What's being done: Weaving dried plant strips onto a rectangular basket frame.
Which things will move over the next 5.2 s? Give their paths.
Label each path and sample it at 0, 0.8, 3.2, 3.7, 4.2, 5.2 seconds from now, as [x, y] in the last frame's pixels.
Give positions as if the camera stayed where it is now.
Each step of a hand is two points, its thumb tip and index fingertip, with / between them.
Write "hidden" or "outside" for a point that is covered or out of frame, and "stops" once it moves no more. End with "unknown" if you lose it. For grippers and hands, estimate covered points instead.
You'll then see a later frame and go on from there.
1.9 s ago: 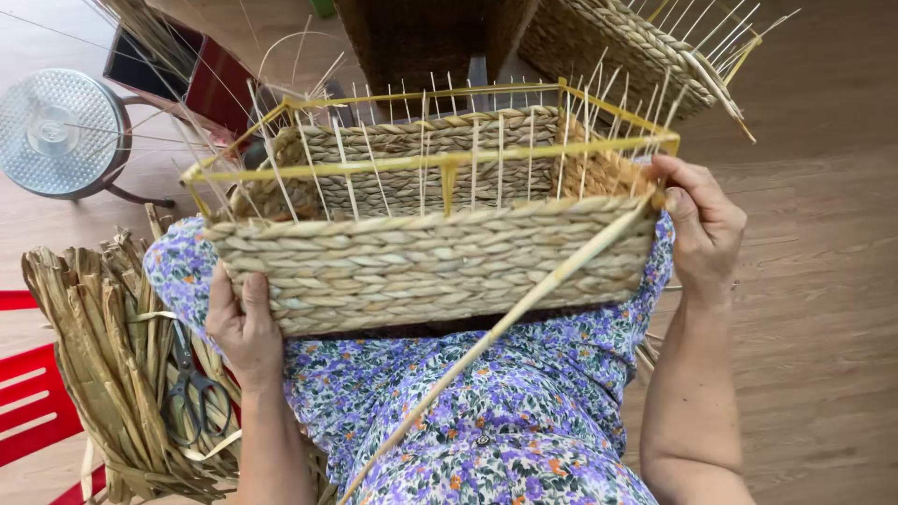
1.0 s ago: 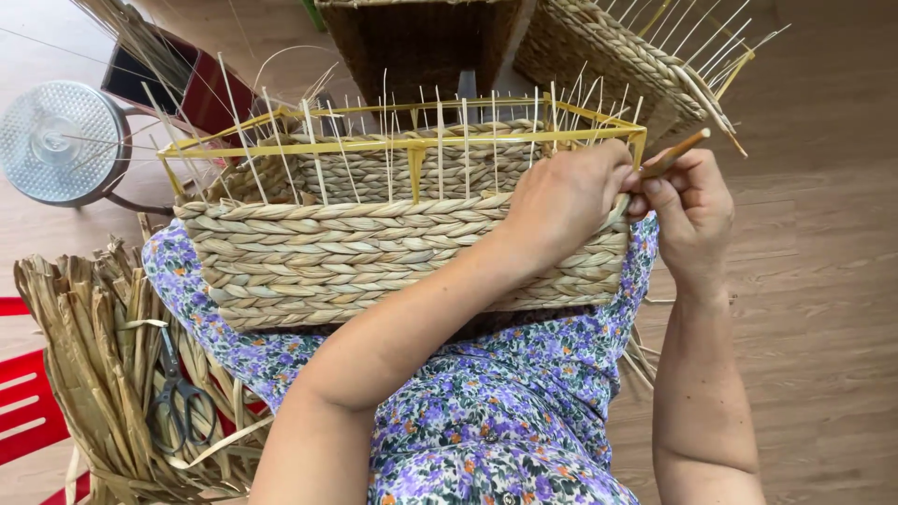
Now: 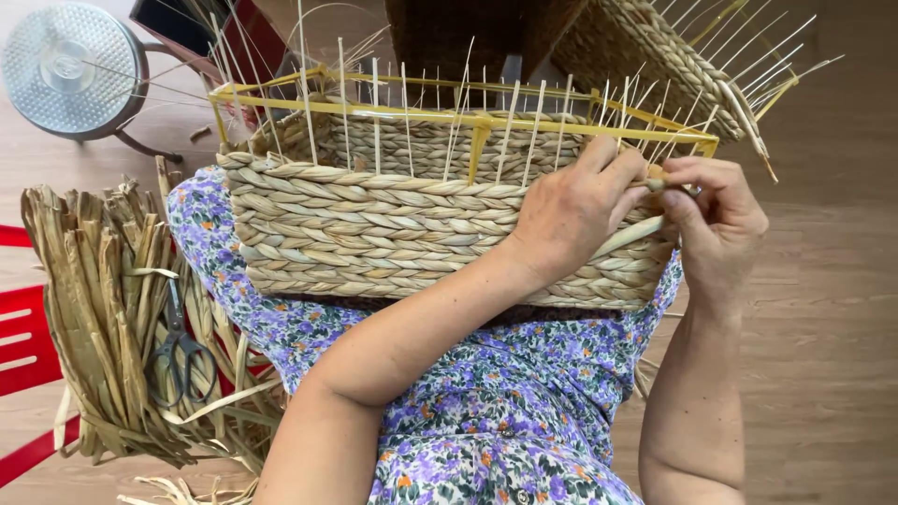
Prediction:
rectangular woven basket with yellow frame: [456, 196] [455, 197] hidden [476, 196] [476, 196] [461, 187]
long pale dried plant strip: [627, 236] [609, 237] [504, 305] [504, 305] [504, 305] [662, 234]
split golden dried plant strip: hidden hidden hidden [340, 231] [534, 253] [491, 258]
left hand: [647, 193]/[642, 175] [586, 222]/[598, 203] [159, 249]/[139, 252] [349, 249]/[354, 238] [531, 230]/[545, 213] [678, 219]/[674, 209]
right hand: [657, 197]/[673, 177] [714, 154]/[726, 156] unknown

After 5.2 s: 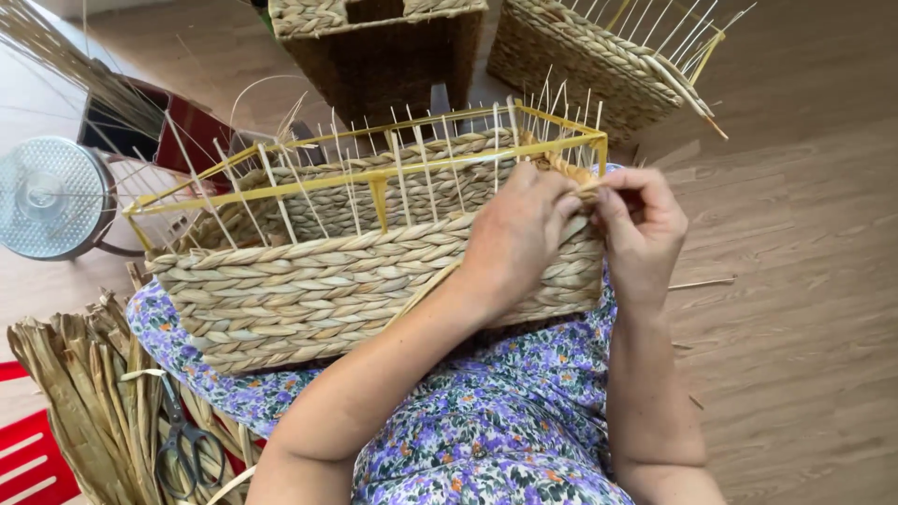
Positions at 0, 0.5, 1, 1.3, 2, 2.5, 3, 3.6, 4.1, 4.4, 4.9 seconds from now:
long pale dried plant strip: [572, 229] [551, 251] [567, 235] [425, 306] [334, 140] [469, 115] [335, 270] [287, 274] [296, 263] [296, 263] [371, 265]
split golden dried plant strip: [428, 288] [389, 269] [365, 286] [374, 281] [336, 299] [354, 330] [416, 270] [487, 202] [449, 271] [497, 280] [330, 314]
left hand: [581, 212]/[577, 203] [571, 213]/[564, 186] [563, 222]/[562, 203] [545, 252]/[561, 183] [558, 224]/[535, 210] [561, 221]/[565, 215] [526, 241]/[507, 185] [501, 198]/[497, 193] [531, 195]/[532, 210] [526, 194]/[533, 194] [496, 224]/[490, 158]
right hand: [599, 189]/[604, 185] [590, 234]/[600, 228] [587, 188]/[586, 178] [584, 165]/[584, 163] [559, 188]/[554, 176] [564, 181]/[557, 171] [552, 178]/[552, 170] [529, 205]/[522, 185] [549, 194]/[542, 183] [553, 186]/[546, 180] [518, 198]/[500, 174]

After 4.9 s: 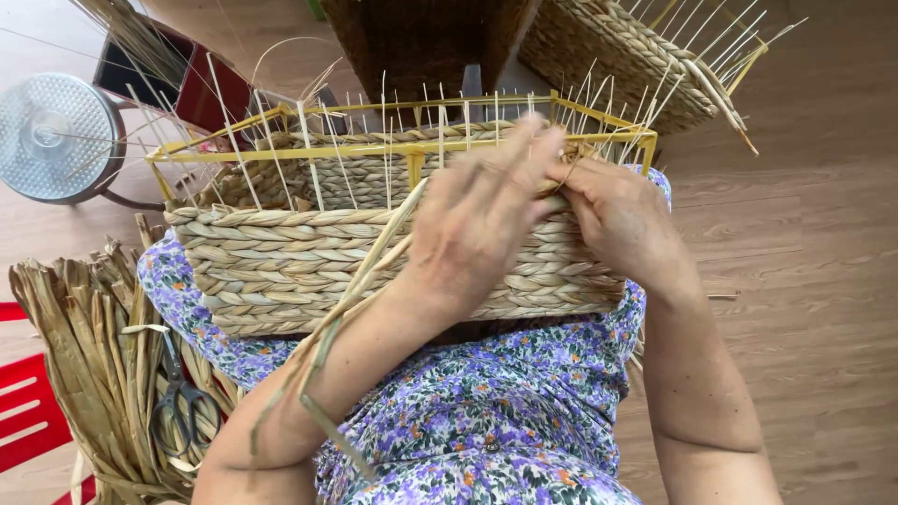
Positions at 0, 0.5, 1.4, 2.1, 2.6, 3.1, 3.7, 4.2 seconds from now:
long pale dried plant strip: [399, 242] [470, 252] [470, 197] [489, 248] [502, 280] [510, 257] hidden hidden
split golden dried plant strip: [358, 288] [491, 205] [387, 175] [507, 66] [612, 82] [458, 263] [473, 230] [488, 199]
left hand: [541, 215]/[551, 144] [475, 219]/[461, 201] [558, 284]/[561, 235] [522, 205]/[515, 205] [540, 188]/[549, 194] [461, 198]/[439, 193] [517, 231]/[514, 204] [475, 221]/[459, 183]
right hand: [560, 190]/[544, 163] [566, 178]/[576, 174] [547, 191]/[545, 178] [554, 191]/[553, 176] [564, 181]/[566, 170] [542, 180]/[543, 172] [555, 177]/[560, 166] [512, 206]/[515, 178]

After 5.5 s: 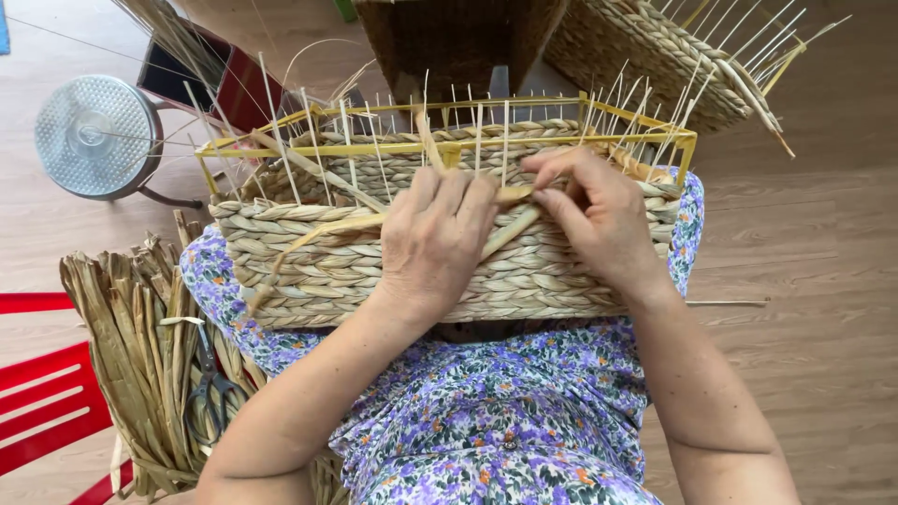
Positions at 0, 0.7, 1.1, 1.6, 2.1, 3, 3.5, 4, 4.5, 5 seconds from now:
split golden dried plant strip: [344, 226] [483, 215] [456, 201] [491, 89] [516, 89] [359, 236] [436, 225] [443, 289] [473, 251] [479, 243]
left hand: [490, 210]/[487, 178] [471, 236]/[447, 230] [424, 222]/[401, 217] [477, 269]/[481, 249] [511, 191]/[503, 171] [506, 275]/[469, 237] [418, 193]/[398, 165] [504, 195]/[508, 187] [473, 230]/[464, 184] [451, 241]/[448, 201]
right hand: [539, 190]/[537, 177] [518, 217]/[512, 181] [513, 209]/[511, 192] [527, 187]/[524, 171] [529, 186]/[527, 171] [549, 174]/[544, 166] [492, 202]/[500, 189] [517, 194]/[518, 176] [490, 201]/[492, 191] [519, 178]/[521, 168]

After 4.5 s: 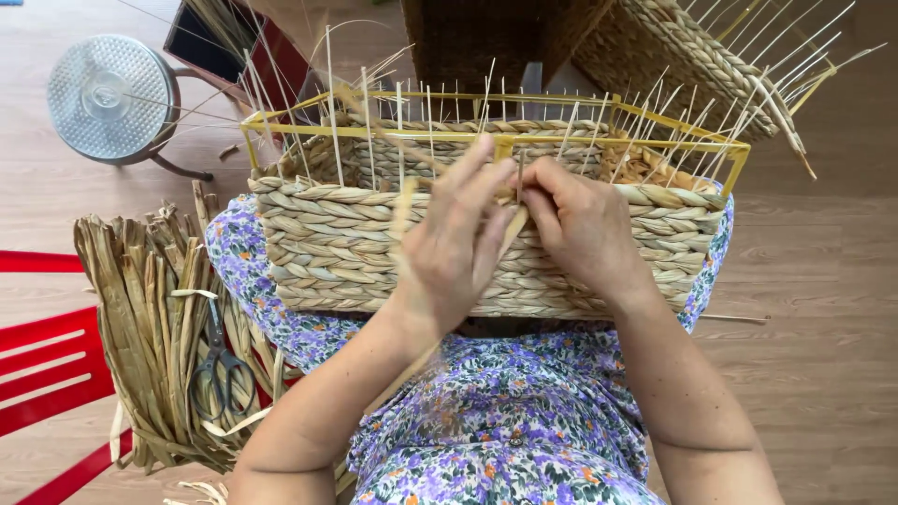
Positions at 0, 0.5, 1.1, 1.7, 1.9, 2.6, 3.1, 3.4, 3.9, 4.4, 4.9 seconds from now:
rectangular woven basket with yellow frame: [488, 203] [490, 201] [485, 201] [486, 206] [485, 202] [492, 202] [499, 195] [500, 194] [531, 195] [543, 182] [547, 189]
split golden dried plant strip: [508, 236] [512, 229] [460, 70] [567, 76] [546, 81] [473, 189] [395, 190] [395, 190] [395, 190] [433, 198] [451, 186]
left hand: [508, 215]/[507, 166] [481, 226]/[482, 185] [497, 235]/[491, 203] [478, 199]/[484, 176] [487, 177]/[485, 167] [454, 214]/[444, 183] [265, 213]/[248, 202] [302, 238]/[290, 203] [315, 269]/[304, 255] [525, 242]/[540, 185] [439, 186]/[467, 203]
right hand: [522, 189]/[525, 178] [555, 167]/[559, 157] [511, 179]/[518, 159] [505, 195]/[504, 162] [494, 191]/[494, 183] [694, 221]/[675, 209] [722, 231]/[711, 214] [710, 226]/[695, 215] [731, 243]/[722, 226] [703, 211]/[705, 187] [532, 206]/[532, 173]

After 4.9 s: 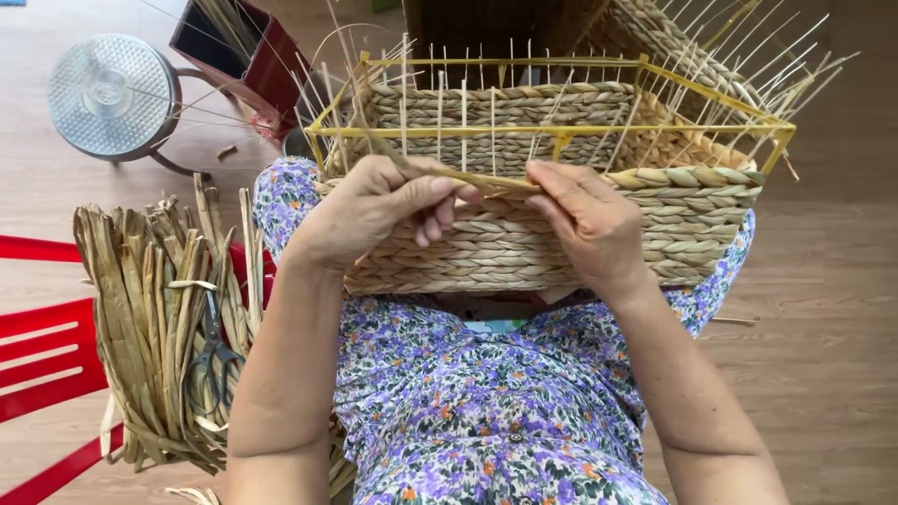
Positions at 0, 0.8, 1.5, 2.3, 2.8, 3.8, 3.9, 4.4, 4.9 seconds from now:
rectangular woven basket with yellow frame: [547, 180] [549, 177] [543, 177] [537, 180] [528, 179] [537, 169] [542, 171] stops
split golden dried plant strip: [449, 177] [402, 220] [501, 201] [482, 198] [471, 195] [487, 172] [487, 172] [470, 180] [405, 183]
tapered tan dried plant strip: hidden hidden hidden hidden hidden hidden [198, 292] [98, 253] [321, 244]
left hand: [438, 174]/[466, 193] [544, 230]/[552, 208] [487, 216]/[493, 191] [523, 227]/[527, 217] [429, 211]/[417, 203] [205, 234]/[200, 239] [162, 215]/[172, 219] [267, 229]/[273, 201] [509, 191]/[510, 173]
right hand: [530, 198]/[532, 163] [557, 178]/[547, 164] [587, 161]/[574, 164] [529, 174]/[523, 162] [514, 174]/[514, 171] [659, 198]/[656, 198] [661, 199]/[658, 196] [562, 183]/[560, 162] [542, 207]/[551, 206]

